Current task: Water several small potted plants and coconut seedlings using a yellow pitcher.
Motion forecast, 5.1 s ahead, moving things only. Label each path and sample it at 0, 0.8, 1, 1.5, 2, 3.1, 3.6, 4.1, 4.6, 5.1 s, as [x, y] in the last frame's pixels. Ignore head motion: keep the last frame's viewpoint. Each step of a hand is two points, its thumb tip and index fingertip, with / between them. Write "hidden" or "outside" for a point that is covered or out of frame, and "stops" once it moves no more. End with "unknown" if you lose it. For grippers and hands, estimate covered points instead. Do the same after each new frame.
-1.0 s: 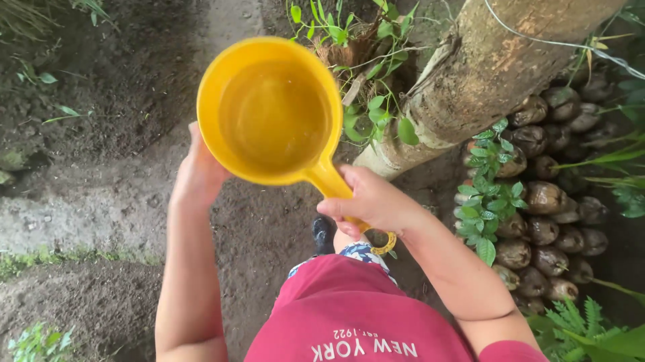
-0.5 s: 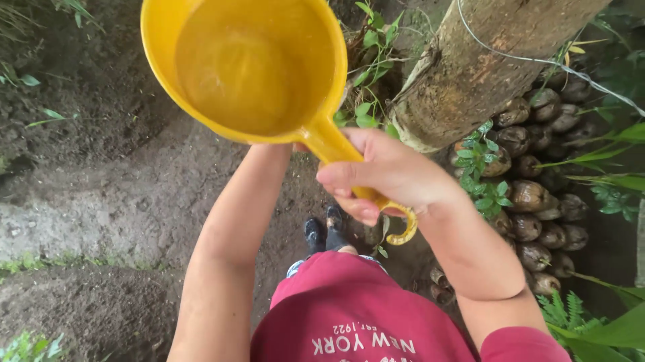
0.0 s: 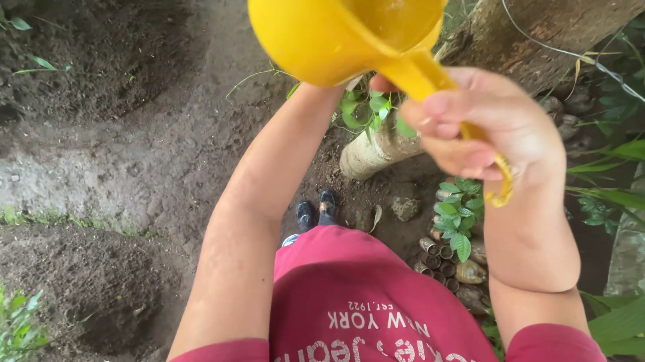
yellow plastic pitcher with long handle: [358, 38] [380, 2] outside outside [380, 6] [279, 59] outside outside outside outside
left hand: [297, 87]/[308, 74] [327, 86]/[337, 71] [330, 89]/[340, 73] outside [358, 18]/[361, 4] [162, 106]/[154, 91] outside outside outside outside
right hand: [433, 103]/[383, 90] [456, 51]/[401, 47] [467, 40]/[411, 40] [476, 18]/[410, 22] [428, 88]/[397, 64] [323, 129]/[320, 120] [229, 25]/[236, 23] outside outside outside

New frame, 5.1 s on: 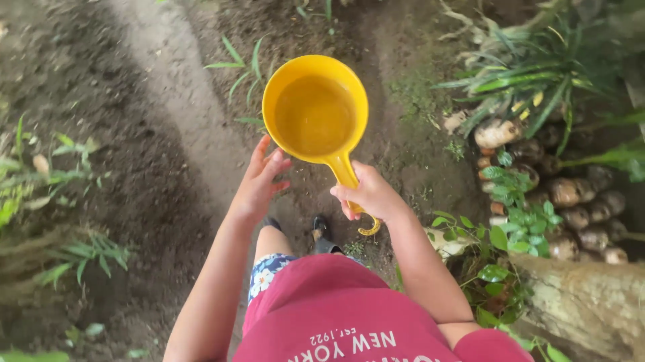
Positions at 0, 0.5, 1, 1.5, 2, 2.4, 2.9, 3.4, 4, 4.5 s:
yellow plastic pitcher with long handle: [319, 117] [292, 97] [291, 96] [332, 74] [276, 6] outside outside outside outside outside
left hand: [277, 154]/[267, 137] [262, 108]/[272, 107] [261, 94]/[275, 77] [299, 44]/[299, 23] [279, 22]/[281, 32] outside outside outside [290, 28]/[298, 19] [291, 34]/[290, 53]
right hand: [334, 190]/[337, 180] [282, 170]/[289, 160] [264, 156]/[265, 149] [292, 146]/[306, 141] [270, 82]/[285, 75] [257, 23]/[270, 18] [257, 16]/[273, 16] outside [255, 34]/[272, 37] [248, 47]/[265, 51]

